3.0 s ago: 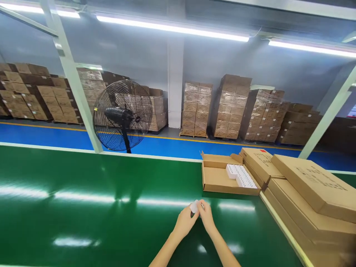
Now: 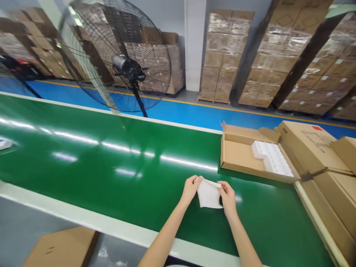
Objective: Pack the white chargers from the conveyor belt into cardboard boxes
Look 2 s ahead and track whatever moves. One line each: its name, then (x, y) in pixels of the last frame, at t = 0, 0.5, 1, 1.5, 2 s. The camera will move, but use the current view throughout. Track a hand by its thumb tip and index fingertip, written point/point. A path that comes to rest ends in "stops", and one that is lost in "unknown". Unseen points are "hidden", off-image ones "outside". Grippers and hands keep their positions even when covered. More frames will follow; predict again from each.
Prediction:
white wiping cloth: (210, 194) (209, 197) (211, 193) (218, 197) (239, 204)
left hand: (202, 177)/(199, 185) (205, 179)/(203, 183) (203, 176)/(198, 186) (206, 181)/(204, 188) (199, 181)/(196, 193)
right hand: (217, 186)/(217, 184) (219, 183)/(220, 191) (222, 182)/(224, 190) (223, 182)/(221, 183) (227, 184)/(228, 185)

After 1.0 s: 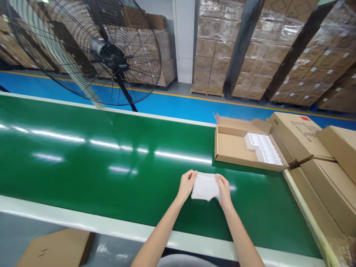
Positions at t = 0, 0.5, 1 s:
white wiping cloth: (205, 186) (212, 189) (233, 195)
left hand: (197, 170)/(192, 180) (200, 174)/(198, 181) (193, 175)/(191, 187)
right hand: (216, 174)/(218, 182) (217, 174)/(215, 176) (221, 176)/(221, 177)

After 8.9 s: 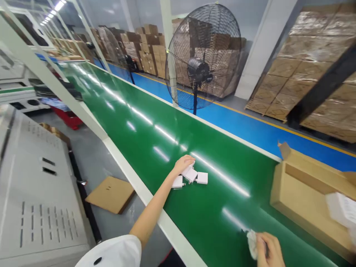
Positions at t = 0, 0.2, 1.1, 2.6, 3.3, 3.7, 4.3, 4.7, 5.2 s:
white wiping cloth: hidden outside outside hidden (275, 260) (282, 262) (290, 264) outside outside
row of four white chargers: (187, 176) (222, 206) (236, 237) (228, 250) outside outside outside outside outside
single white charger: (202, 178) (238, 199) outside stops
left hand: (193, 161)/(196, 161) (225, 186)/(228, 183) (222, 245)/(221, 236) outside/(231, 224) outside/(251, 240) outside/(274, 248) outside outside outside

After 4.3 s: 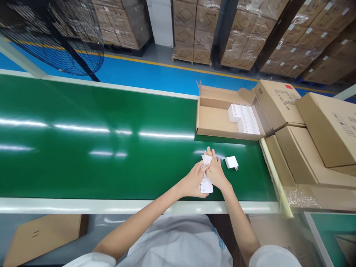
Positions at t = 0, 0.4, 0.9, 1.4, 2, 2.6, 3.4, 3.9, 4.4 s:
white wiping cloth: (206, 160) (221, 195) (222, 187) (221, 192) (220, 191) (218, 193) (217, 151) hidden hidden
row of four white chargers: (206, 182) (213, 178) (178, 184) (177, 187) (176, 190) (172, 192) (204, 157) (240, 121) (239, 125)
left hand: (207, 193)/(211, 165) (214, 193)/(217, 166) (174, 182)/(201, 171) unknown
right hand: (206, 163)/(205, 150) (218, 193)/(217, 181) (226, 187)/(223, 179) (222, 189)/(220, 182) (220, 188)/(216, 180) (221, 191)/(219, 182) (215, 154)/(212, 147) (215, 159)/(208, 156) (208, 161)/(202, 158)

